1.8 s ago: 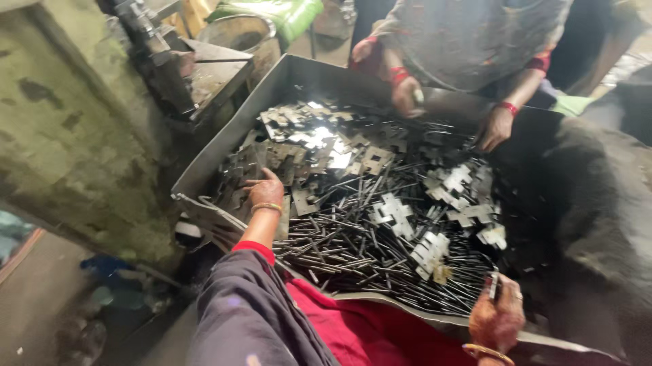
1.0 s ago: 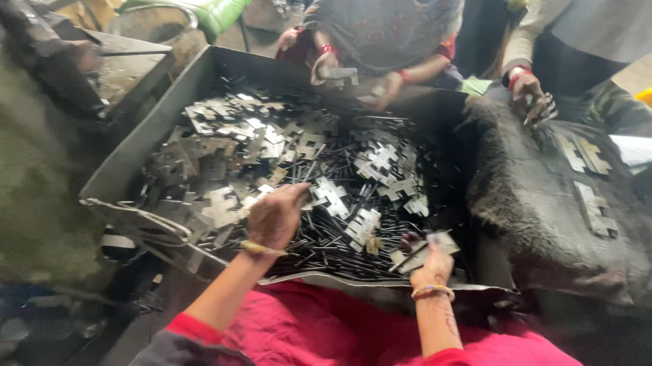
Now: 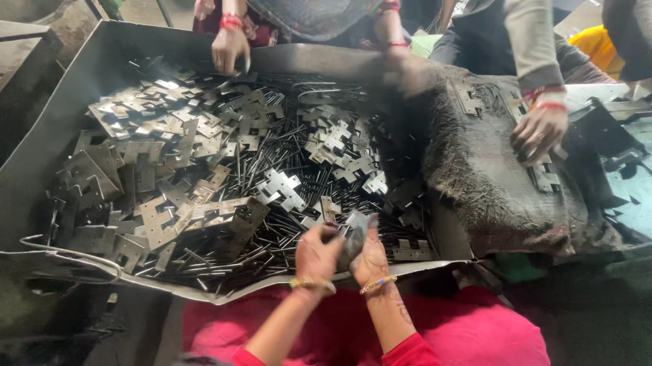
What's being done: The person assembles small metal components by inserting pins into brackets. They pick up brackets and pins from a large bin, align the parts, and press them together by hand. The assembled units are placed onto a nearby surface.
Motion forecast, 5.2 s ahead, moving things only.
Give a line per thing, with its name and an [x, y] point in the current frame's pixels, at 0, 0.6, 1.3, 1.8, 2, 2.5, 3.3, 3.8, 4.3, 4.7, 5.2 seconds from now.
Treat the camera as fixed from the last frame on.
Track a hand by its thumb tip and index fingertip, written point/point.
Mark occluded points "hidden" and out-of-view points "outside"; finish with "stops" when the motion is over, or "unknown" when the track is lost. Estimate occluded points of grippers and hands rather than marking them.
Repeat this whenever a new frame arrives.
steel hinge leaf: [360, 228] [417, 175] [513, 156] [513, 156] [513, 156] [513, 156] [513, 156] hidden hidden hidden hidden
steel hinge leaf: [349, 247] [413, 185] [517, 160] [517, 160] [517, 160] [517, 160] [517, 160] hidden hidden hidden hidden
steel hinge leaf: hidden hidden [350, 226] [317, 186] [348, 176] [426, 258] [365, 226] [373, 245] [453, 215] [528, 186] [528, 186]
brass-tinted hinge leaf: [330, 209] [330, 209] [330, 209] [330, 209] [330, 209] [334, 243] [355, 246] [369, 248] [456, 217] [533, 190] [533, 190]
steel hinge leaf: hidden hidden hidden hidden hidden hidden hidden hidden hidden [337, 220] [338, 185]
left hand: [343, 239]/[335, 232] [288, 210]/[277, 200] [317, 246]/[305, 229] [303, 254]/[304, 239] [313, 243]/[309, 240] [328, 215]/[326, 215] [350, 248]/[340, 239] [362, 244]/[359, 240] [227, 186]/[223, 187] [265, 214]/[265, 198] [286, 214]/[283, 213]
right hand: [373, 216]/[353, 216] [429, 208]/[434, 199] [347, 212]/[337, 203] [331, 185]/[331, 184] [367, 174]/[364, 176] [433, 237]/[423, 238] [371, 230]/[354, 229] [379, 265]/[380, 251] [523, 176]/[539, 155] [336, 203]/[328, 201] [343, 185]/[344, 184]

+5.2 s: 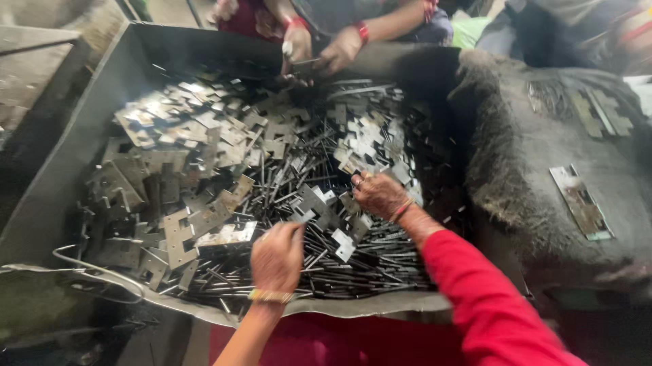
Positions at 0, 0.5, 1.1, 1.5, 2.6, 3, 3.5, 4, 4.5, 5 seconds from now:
steel hinge leaf: [357, 193] [508, 241] [374, 246] [383, 228] [569, 197] stops
steel hinge pin: [304, 226] [439, 233] [359, 240] [366, 228] hidden hidden hidden hidden hidden hidden
steel hinge leaf: hidden hidden [317, 243] [369, 252] [578, 200] stops
steel hinge leaf: hidden hidden hidden hidden [361, 245] [368, 176] [440, 190] [384, 255] [382, 253] [380, 240]
steel hinge pin: hidden hidden hidden hidden hidden hidden hidden [373, 263] [373, 261] [365, 234]
steel hinge leaf: hidden hidden hidden hidden hidden hidden hidden [327, 207] [324, 208] [360, 268]
left hand: [299, 230]/[297, 228] [362, 213]/[357, 211] [312, 220]/[310, 208] [361, 236]/[345, 223] [340, 259]/[336, 257] [312, 260]/[307, 250] [309, 204]/[306, 187] [306, 208]/[309, 204] [324, 198]/[321, 196] [354, 258]/[337, 245]
right hand: [361, 192]/[362, 191] [467, 245]/[476, 236] [370, 219]/[357, 217] [379, 222]/[368, 220] [371, 245]/[357, 237] [374, 187]/[371, 184] [433, 183]/[427, 181] [383, 246]/[375, 242] [379, 244]/[376, 236] [371, 235]/[363, 229]

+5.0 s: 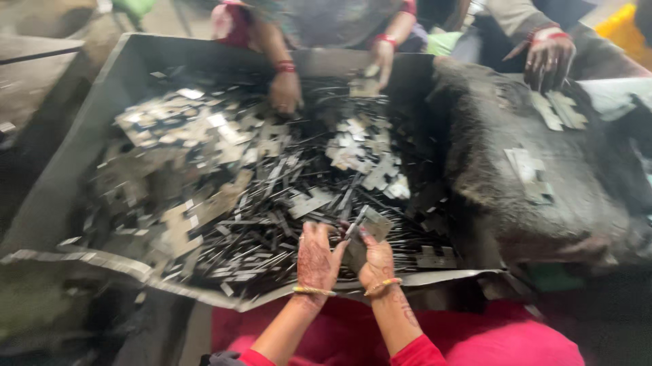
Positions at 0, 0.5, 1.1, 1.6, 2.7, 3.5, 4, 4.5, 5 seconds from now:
steel hinge leaf: [369, 228] [339, 233] [332, 227] [357, 224] hidden [395, 238] [382, 244] [337, 232] [338, 250]
steel hinge pin: [356, 223] [327, 229] hidden hidden hidden hidden hidden hidden hidden
steel hinge leaf: [351, 252] [329, 257] hidden hidden hidden hidden hidden [330, 259] [335, 255]
left hand: [346, 242]/[330, 232] [314, 242]/[311, 242] [296, 224]/[300, 233] [293, 225]/[300, 232] [281, 229]/[289, 233] [349, 232]/[343, 226] [309, 231]/[309, 231] [328, 255]/[314, 242] [283, 214]/[280, 215]
right hand: [361, 223]/[353, 219] [345, 223]/[328, 223] [330, 232]/[346, 215] [354, 213]/[351, 234] [337, 224]/[341, 213] [394, 225]/[387, 222] [378, 233]/[373, 227] [334, 227]/[327, 226] [356, 255]/[354, 240]

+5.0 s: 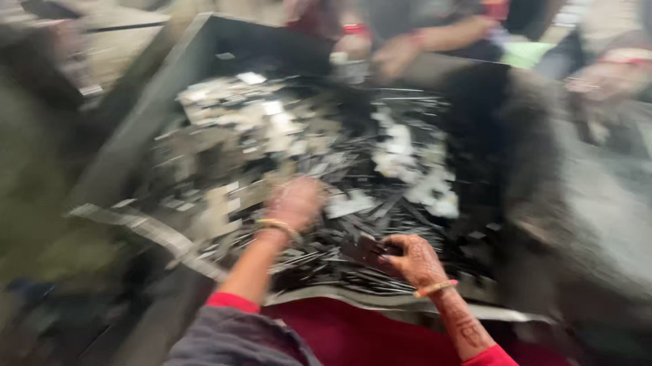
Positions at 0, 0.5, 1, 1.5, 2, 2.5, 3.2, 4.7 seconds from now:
steel hinge leaf: [369, 250] [612, 201] [603, 202] hidden hidden hidden hidden hidden
steel hinge leaf: [364, 254] [616, 207] [608, 206] hidden hidden hidden hidden hidden
steel hinge leaf: hidden hidden hidden [230, 179] [318, 208] [405, 177] [411, 227] [349, 235]
left hand: [314, 202]/[311, 202] [269, 192]/[257, 178] [251, 171]/[251, 166] [268, 180]/[258, 170] [304, 224]/[303, 206] [330, 203]/[334, 189] [342, 186]/[335, 185] [326, 238]/[329, 226]
right hand: [382, 257]/[382, 242] [612, 208]/[638, 213] [325, 243]/[323, 228] [314, 243]/[307, 237] [353, 212]/[324, 202] [404, 178]/[395, 171] [412, 208]/[402, 211] [366, 213]/[360, 204]

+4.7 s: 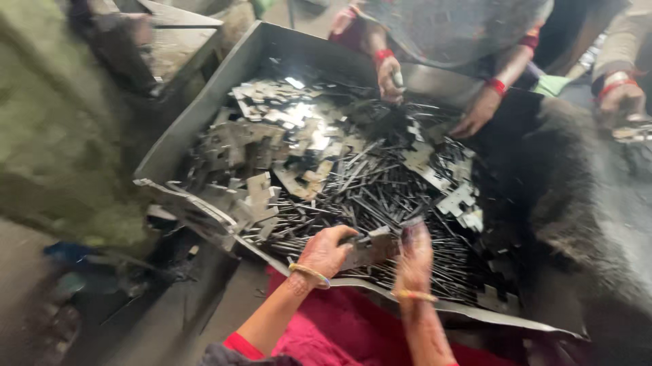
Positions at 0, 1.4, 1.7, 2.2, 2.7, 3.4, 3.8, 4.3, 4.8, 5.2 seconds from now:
steel hinge leaf: [373, 247] [638, 241] [638, 241] [638, 241] [638, 241] [638, 241] [638, 241] hidden hidden hidden
steel hinge leaf: hidden [424, 201] [411, 217] [491, 296] [405, 266] [374, 254] [497, 269] [645, 250] outside outside
steel hinge leaf: hidden hidden hidden hidden hidden hidden hidden hidden [444, 261] [424, 197]
left hand: [353, 245]/[356, 235] [339, 247]/[331, 231] [346, 239]/[344, 231] [435, 221]/[428, 216] [417, 249]/[415, 230] [350, 202]/[348, 201] [289, 185]/[270, 181] [312, 184]/[305, 182] [394, 267]/[405, 250] [392, 224]/[395, 217]
right hand: [393, 227]/[388, 218] [418, 215]/[414, 203] [418, 221]/[418, 219] [494, 279]/[491, 274] [424, 250]/[396, 243] [383, 272]/[384, 261] [498, 296]/[502, 289] outside [440, 263]/[428, 247] [424, 208]/[426, 209]

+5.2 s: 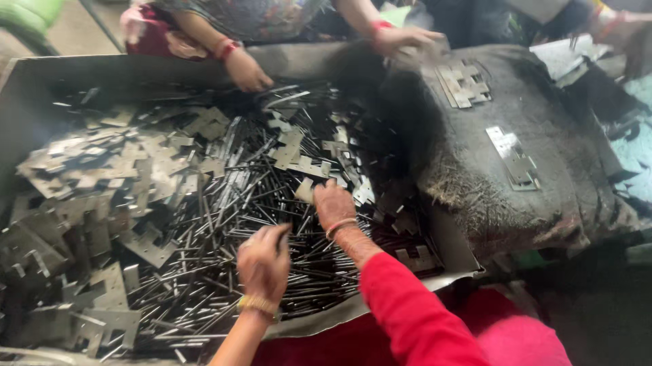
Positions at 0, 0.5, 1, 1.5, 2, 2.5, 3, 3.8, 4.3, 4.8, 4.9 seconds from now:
steel hinge leaf: [309, 191] [430, 274] [320, 281] [300, 297] [243, 301] [478, 152] [498, 169] [498, 169] [498, 169] hidden hidden
steel hinge leaf: hidden [346, 191] [236, 237] [215, 253] [215, 253] [215, 253] [215, 253] [229, 247] [293, 283] [256, 295] [252, 292]
steel hinge leaf: hidden hidden hidden hidden hidden hidden [229, 286] [328, 239] [306, 290] [269, 261] [264, 261]
left hand: [286, 239]/[286, 230] [340, 201]/[326, 195] [228, 247]/[221, 240] [303, 256]/[281, 226] [230, 282]/[229, 282] [169, 240]/[168, 238] [217, 281]/[216, 253] [212, 254]/[195, 256] [280, 272]/[278, 257] [231, 305]/[231, 292] [223, 301]/[217, 289]
right hand: [320, 196]/[322, 195] [431, 256]/[422, 253] [322, 256]/[315, 250] [323, 248]/[304, 251] [276, 295]/[269, 278] [476, 158]/[498, 153] [241, 301]/[234, 258] [314, 226]/[310, 225] [318, 250]/[286, 260] [265, 251]/[237, 260] [264, 248]/[232, 261]

